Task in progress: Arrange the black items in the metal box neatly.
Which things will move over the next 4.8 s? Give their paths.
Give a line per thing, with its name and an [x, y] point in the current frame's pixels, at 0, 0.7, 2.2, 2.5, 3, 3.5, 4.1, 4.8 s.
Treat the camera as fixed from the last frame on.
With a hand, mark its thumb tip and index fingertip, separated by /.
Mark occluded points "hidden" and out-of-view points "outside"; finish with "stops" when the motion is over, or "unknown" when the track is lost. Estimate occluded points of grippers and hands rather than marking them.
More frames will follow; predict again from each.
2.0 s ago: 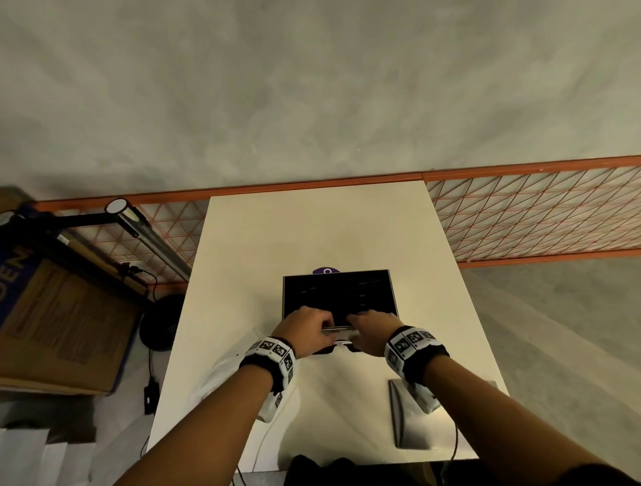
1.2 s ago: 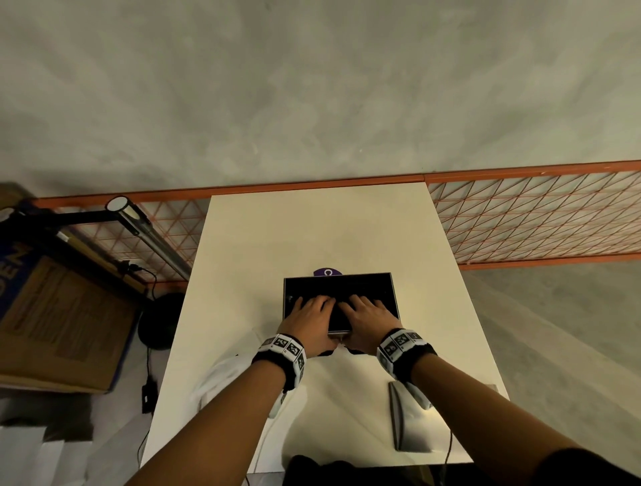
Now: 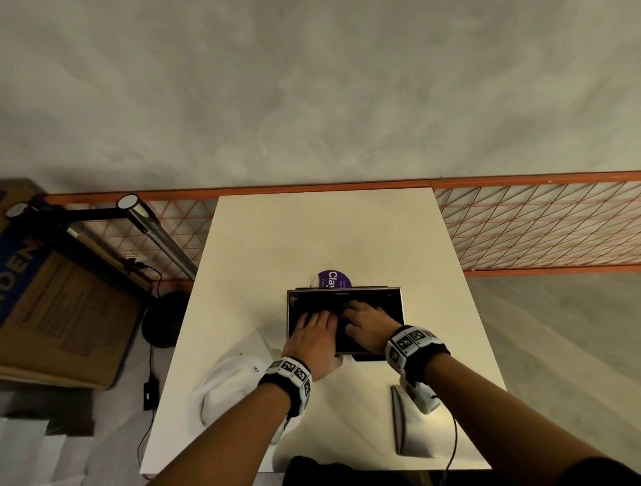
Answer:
bunch of black straws: [345, 320] [345, 322] [345, 330] [345, 331] [345, 329] [347, 330] [345, 333] [344, 314]
left hand: [341, 351]/[335, 316] [341, 350]/[331, 312] [343, 362]/[333, 330] [351, 359]/[333, 327] [350, 357]/[335, 307] [346, 358]/[334, 317] [350, 361]/[337, 318] [348, 349]/[343, 310]
right hand: [342, 327]/[342, 317] [330, 315]/[330, 313] [337, 317]/[337, 311] [338, 319]/[338, 312] [337, 346]/[340, 309] [356, 363]/[343, 313] [355, 335]/[361, 324] [344, 329]/[353, 311]

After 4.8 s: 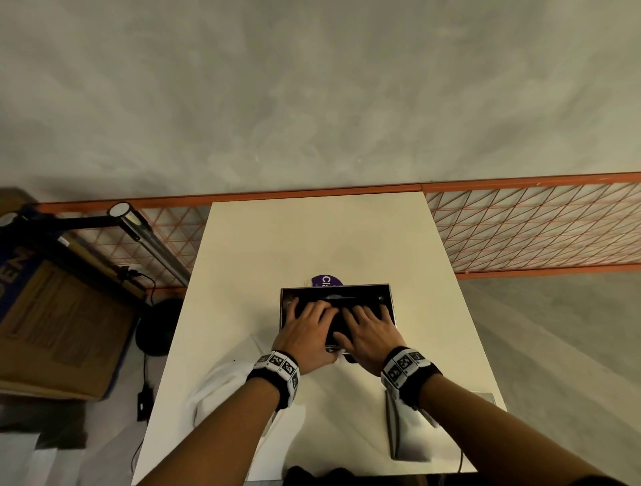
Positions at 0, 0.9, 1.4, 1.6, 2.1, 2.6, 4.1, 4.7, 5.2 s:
bunch of black straws: [337, 319] [337, 317] [338, 319] [338, 320] [337, 321] [339, 324] [338, 321] [337, 319] [336, 304]
left hand: [341, 353]/[336, 315] [342, 352]/[336, 308] [342, 354]/[330, 326] [342, 354]/[331, 326] [340, 361]/[332, 335] [336, 359]/[335, 333] [332, 362]/[323, 351] [337, 362]/[322, 350] [339, 336]/[327, 324]
right hand: [336, 333]/[346, 316] [342, 364]/[334, 331] [347, 353]/[335, 320] [346, 358]/[335, 323] [349, 357]/[340, 327] [345, 371]/[335, 336] [338, 367]/[333, 344] [343, 369]/[349, 363] [332, 319]/[337, 324]

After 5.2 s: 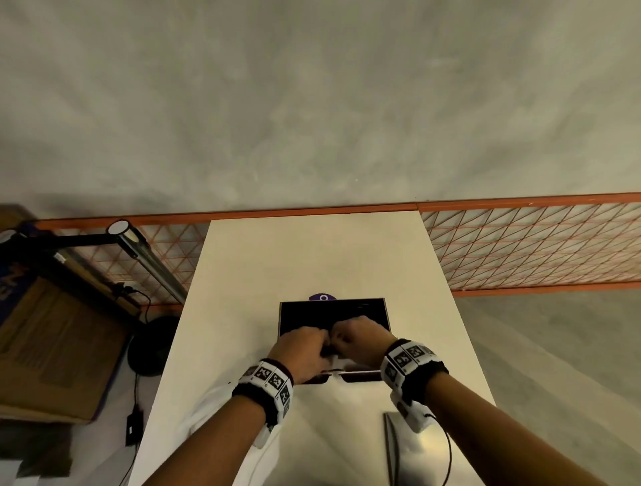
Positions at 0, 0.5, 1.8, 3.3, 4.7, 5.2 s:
rectangular metal box: [334, 338] [333, 338] [337, 319] [331, 340] [335, 339] [334, 335]
left hand: [336, 358]/[324, 345] [325, 352]/[317, 325] [279, 326]/[274, 305] [276, 352]/[269, 322] [281, 349]/[274, 321] [278, 340]/[274, 320]
right hand: [329, 340]/[334, 345] [348, 343]/[348, 332] [397, 327]/[396, 317] [354, 320]/[369, 314] [305, 343]/[310, 325] [305, 355]/[309, 341]

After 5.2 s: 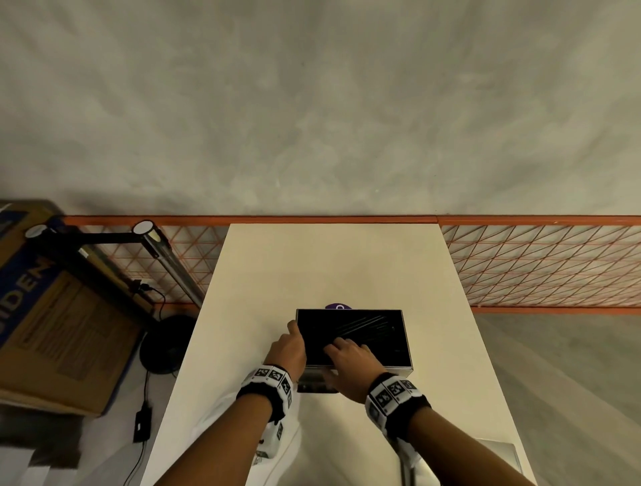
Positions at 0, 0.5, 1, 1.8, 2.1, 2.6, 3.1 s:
left hand: [296, 349]/[292, 329] [302, 335]/[296, 330] [304, 333]/[295, 341] [305, 332]/[296, 343] [305, 332]/[300, 339] [296, 343]/[296, 340] [299, 329]/[290, 337]
right hand: [324, 367]/[327, 353] [332, 362]/[330, 351] [326, 375]/[325, 363] [358, 328]/[354, 313] [407, 331]/[409, 332] [403, 324]/[402, 324] [398, 324]/[399, 324]

